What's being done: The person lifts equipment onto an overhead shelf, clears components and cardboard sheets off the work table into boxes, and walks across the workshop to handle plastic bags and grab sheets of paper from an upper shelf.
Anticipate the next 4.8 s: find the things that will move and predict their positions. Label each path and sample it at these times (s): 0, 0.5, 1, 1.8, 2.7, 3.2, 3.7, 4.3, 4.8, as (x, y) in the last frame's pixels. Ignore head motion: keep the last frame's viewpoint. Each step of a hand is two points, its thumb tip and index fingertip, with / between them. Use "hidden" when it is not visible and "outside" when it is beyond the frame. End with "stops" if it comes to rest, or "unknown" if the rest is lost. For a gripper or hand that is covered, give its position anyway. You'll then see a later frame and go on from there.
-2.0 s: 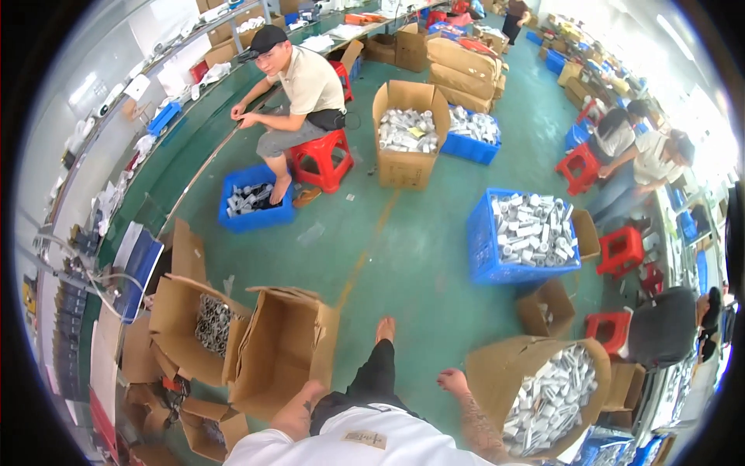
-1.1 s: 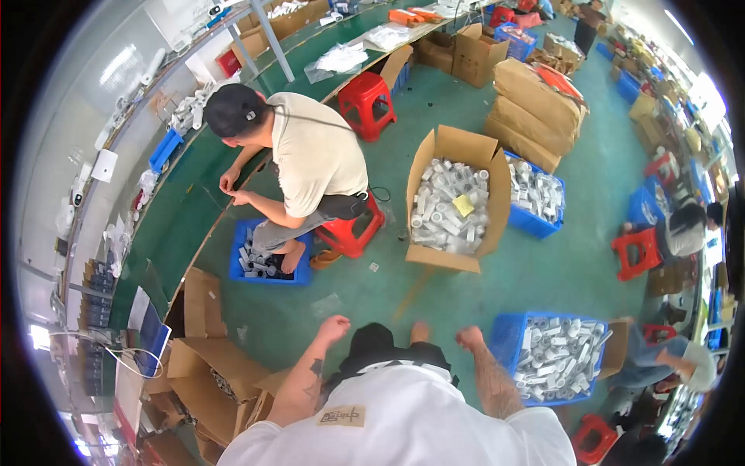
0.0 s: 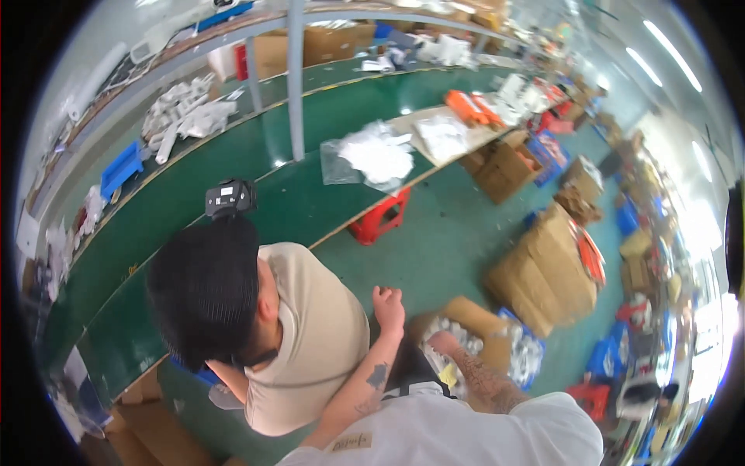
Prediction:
red plastic stool: (381, 216) hidden hidden hidden (402, 282) (396, 264) hidden hidden hidden
left hand: (397, 292)/(380, 287) (364, 233)/(352, 235) (371, 170)/(352, 176) (383, 166)/(365, 165) (323, 199)/(314, 200) (344, 172)/(334, 169) (349, 168)/(339, 161) (343, 167)/(334, 161) (347, 160)/(338, 152)
right hand: (430, 343)/(431, 342) (410, 249)/(409, 249) (430, 202)/(428, 209) (361, 286)/(354, 292) (410, 294)/(404, 299) (392, 261)/(386, 262) (358, 247)/(350, 248) (355, 253)/(344, 256) (359, 250)/(347, 251)

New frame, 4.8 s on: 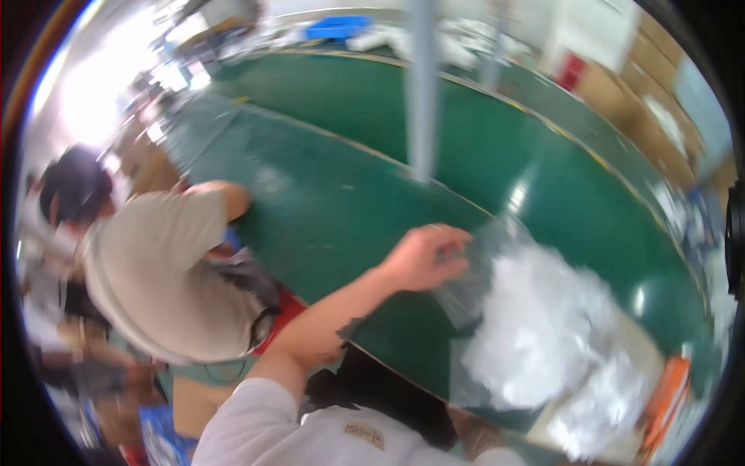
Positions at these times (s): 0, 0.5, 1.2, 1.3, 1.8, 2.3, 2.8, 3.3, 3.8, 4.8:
loose pile of translucent white bags: (530, 326) (530, 326) (534, 329) (539, 330) (534, 331) (533, 334) (540, 331) (559, 349) hidden hidden
flat stack of plastic bags: (600, 408) (600, 408) (607, 396) (609, 396) (609, 394) (609, 396) (608, 385) hidden hidden hidden
single clear plastic bag: (477, 268) (477, 268) (477, 268) (496, 258) (491, 261) (496, 274) (493, 269) (440, 276) (371, 283) (371, 283)
white handheld appliance: (585, 347) (585, 347) (585, 347) (597, 335) (592, 329) (592, 327) hidden hidden hidden hidden
left hand: (458, 265)/(464, 240) (451, 273)/(466, 247) (514, 321)/(511, 269) (516, 323)/(516, 271) (510, 325)/(522, 276) (514, 330)/(531, 290) (526, 330)/(530, 307) (564, 356)/(567, 350) (534, 319)/(552, 276) (264, 195)/(264, 186)
right hand: (372, 341)/(366, 325) (419, 441)/(421, 420) (567, 391)/(599, 377) (571, 391)/(603, 375) (581, 390)/(610, 369) (577, 391)/(607, 370) (580, 337)/(594, 322) (600, 354)/(616, 333) (488, 223)/(516, 193) (277, 233)/(280, 229)

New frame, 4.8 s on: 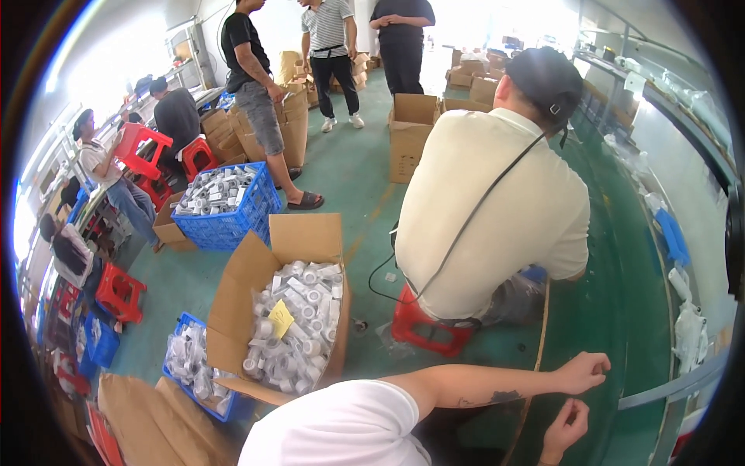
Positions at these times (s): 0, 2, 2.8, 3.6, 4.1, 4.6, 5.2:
left hand: (601, 376)/(604, 368) (544, 371)/(552, 356) (544, 370)/(554, 356) (479, 380)/(481, 356) (463, 381)/(479, 371) (492, 383)/(492, 369) (490, 370)/(489, 361)
right hand: (573, 403)/(574, 402) outside (494, 396)/(498, 392) (476, 404)/(480, 394) (472, 390)/(475, 384) (487, 403)/(492, 398) (486, 401)/(489, 395)

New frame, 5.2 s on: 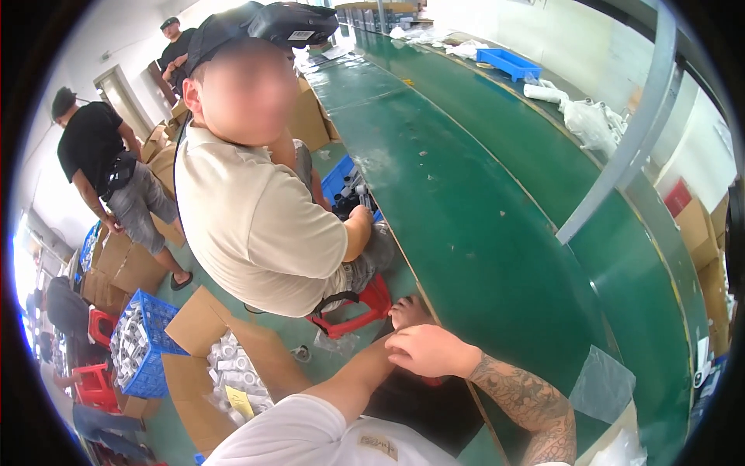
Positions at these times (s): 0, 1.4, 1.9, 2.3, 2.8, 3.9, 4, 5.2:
open cardboard box of bagged white parts with yellow note: (231, 373) (231, 373) (231, 373) (231, 373) (231, 373) (217, 394) (214, 393) (160, 364)
left hand: (415, 307)/(407, 301) (419, 314)/(408, 301) (410, 301)/(398, 286) (411, 315)/(403, 294) (368, 352)/(365, 340) (286, 458)/(289, 462) (287, 453)/(290, 458) (211, 316)/(214, 319)

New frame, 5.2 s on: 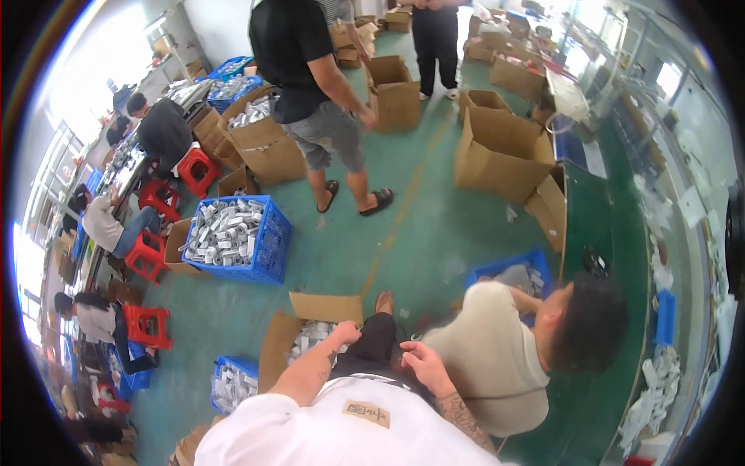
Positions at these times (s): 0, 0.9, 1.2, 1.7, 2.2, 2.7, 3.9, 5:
left hand: (360, 333)/(357, 330) (309, 219)/(307, 222) (290, 291)/(290, 298) (299, 294)/(301, 298) (251, 319)/(252, 324) (218, 332)/(222, 336) (132, 300)/(133, 303) (115, 297)/(117, 298)
right hand: (406, 354)/(402, 347) (324, 95)/(326, 97) (354, 81)/(353, 86) (339, 173)/(343, 178) (276, 230)/(278, 230) (236, 244)/(239, 245) (133, 258)/(136, 258) (72, 254)/(73, 254)

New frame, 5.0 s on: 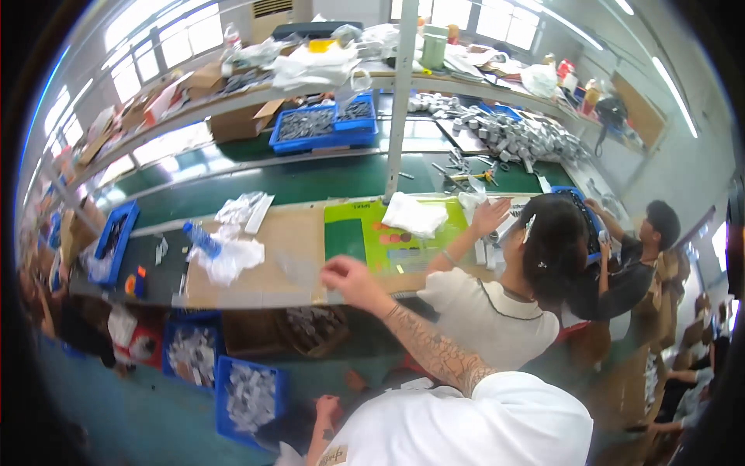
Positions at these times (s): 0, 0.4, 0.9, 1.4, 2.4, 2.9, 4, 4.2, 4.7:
thin stack of grey-white paper sheets: (463, 77) (463, 77) (463, 77) (463, 70) (476, 37) (315, 228) (514, 459) outside outside
left hand: (338, 398)/(338, 399) (306, 347)/(305, 349) (279, 296)/(266, 293) (282, 299)/(266, 297) (281, 296)/(268, 292) (295, 226)/(328, 233) (549, 461)/(574, 445) outside outside
right hand: (326, 275)/(326, 272) (450, 83)/(454, 84) (475, 63)/(482, 65) (460, 72)/(470, 67) (487, 28)/(502, 30) (346, 224)/(344, 208) outside/(527, 462) outside outside

